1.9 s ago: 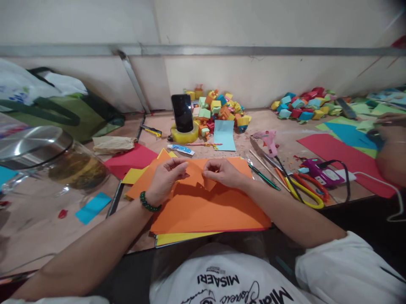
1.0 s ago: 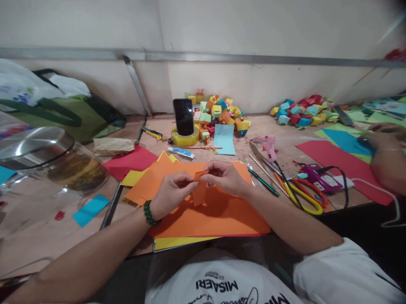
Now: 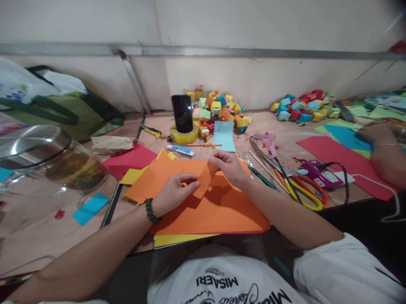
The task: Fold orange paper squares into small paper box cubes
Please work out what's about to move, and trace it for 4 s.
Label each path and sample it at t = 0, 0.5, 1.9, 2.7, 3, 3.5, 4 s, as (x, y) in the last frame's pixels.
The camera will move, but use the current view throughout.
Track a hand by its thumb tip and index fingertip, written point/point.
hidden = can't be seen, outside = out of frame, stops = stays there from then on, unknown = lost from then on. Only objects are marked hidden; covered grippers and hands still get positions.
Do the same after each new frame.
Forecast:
left hand: (201, 183)/(200, 185) (196, 181)/(197, 172) (197, 177)/(198, 180) (196, 188)/(207, 191) (196, 190)/(204, 193) (195, 192)/(202, 195) (197, 195)/(202, 195)
right hand: (207, 158)/(212, 163) (210, 166)/(215, 169) (204, 171)/(208, 175) (211, 180)/(205, 168) (207, 186)/(204, 160) (221, 182)/(221, 157) (213, 186)/(205, 191)

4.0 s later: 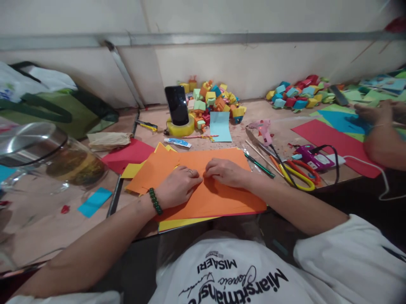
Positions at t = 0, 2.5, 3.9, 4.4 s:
small folded orange paper: (202, 173) (196, 174) (193, 182) (191, 181)
left hand: (196, 184)/(201, 184) (183, 188)/(191, 189) (189, 184)/(183, 194) (187, 178)/(180, 192)

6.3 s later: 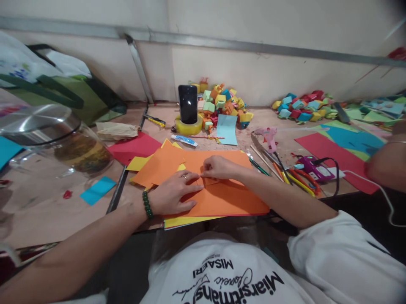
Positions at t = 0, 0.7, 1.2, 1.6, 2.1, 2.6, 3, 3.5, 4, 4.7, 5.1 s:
small folded orange paper: (202, 179) (209, 177) (210, 177) (204, 177) (204, 178) (211, 175) (209, 166) (208, 165) (209, 169) (210, 162) (210, 162)
left hand: (195, 200)/(203, 189) (195, 200)/(204, 189) (195, 200)/(203, 190) (194, 203)/(201, 189) (194, 200)/(200, 191) (194, 200)/(200, 192) (197, 180)/(197, 165) (210, 165)/(203, 167) (202, 172)/(202, 173) (202, 176)/(205, 176) (201, 176)/(205, 178)
right hand: (202, 175)/(207, 176) (215, 176)/(220, 175) (231, 178)/(236, 176) (203, 184)/(208, 183) (209, 184)/(218, 184) (225, 169)/(229, 166) (210, 172)/(220, 170) (216, 157)/(216, 149) (210, 159)/(212, 158) (211, 171)/(214, 145) (219, 162)/(219, 141)

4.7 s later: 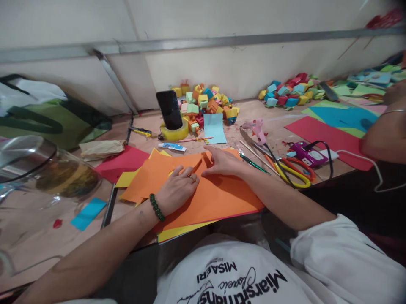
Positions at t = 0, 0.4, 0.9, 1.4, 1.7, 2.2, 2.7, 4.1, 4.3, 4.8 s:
small folded orange paper: (200, 166) (200, 166) (200, 166) (198, 168) (200, 165) (200, 164) (197, 165) (191, 173) (189, 170) (195, 171)
left hand: (193, 182)/(197, 182) (192, 182)/(196, 183) (191, 185)/(195, 186) (193, 188)/(197, 188) (191, 190)/(195, 191) (192, 191)/(195, 193) (192, 192)/(194, 194) (196, 174)/(193, 178) (195, 170)/(195, 170) (190, 173)/(189, 156)
right hand: (202, 175)/(203, 148) (210, 164)/(208, 142) (208, 164)/(204, 143) (202, 174)/(200, 147) (210, 163)/(208, 139) (211, 160)/(208, 140) (202, 170)/(195, 153) (193, 165)/(188, 144) (193, 162)/(191, 139) (202, 164)/(196, 149)

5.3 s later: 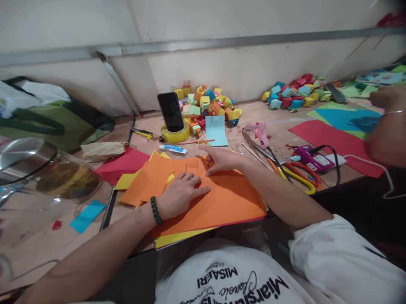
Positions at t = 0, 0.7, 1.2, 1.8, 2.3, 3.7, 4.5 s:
small folded orange paper: (195, 170) (193, 170) (184, 166) (192, 165) (198, 165) stops
left hand: (195, 191)/(210, 190) (188, 174)/(184, 155) (188, 170)/(190, 163) (190, 169)/(190, 167) (188, 181)/(201, 174) (188, 172)/(189, 162) (182, 183)/(185, 183)
right hand: (206, 173)/(196, 146) (199, 160)/(196, 156) (194, 164)/(189, 147) (199, 160)/(194, 147) (204, 164)/(199, 149) (205, 169)/(204, 162) (213, 170)/(205, 147)

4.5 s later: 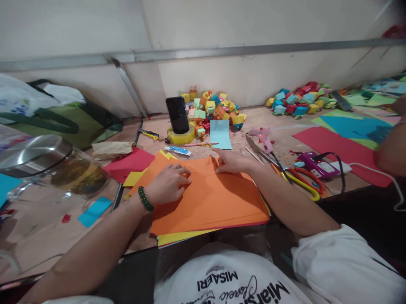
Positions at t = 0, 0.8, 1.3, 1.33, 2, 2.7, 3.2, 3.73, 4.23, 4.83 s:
left hand: (186, 183)/(189, 184) (184, 178)/(191, 179) (190, 179)/(191, 181) (190, 178)/(191, 179) (190, 179)/(187, 166) (187, 177)/(190, 177) (189, 183)/(196, 181) (194, 177)/(194, 172) (192, 178)/(194, 173) (187, 192)/(189, 194)
right hand: (217, 172)/(209, 150) (216, 167)/(207, 173) (210, 179)/(204, 177) (209, 178)/(203, 174) (207, 174)/(204, 155) (209, 168)/(204, 174) (217, 178)/(207, 179) (209, 179)/(214, 180) (210, 178)/(209, 173) (210, 183)/(213, 170)

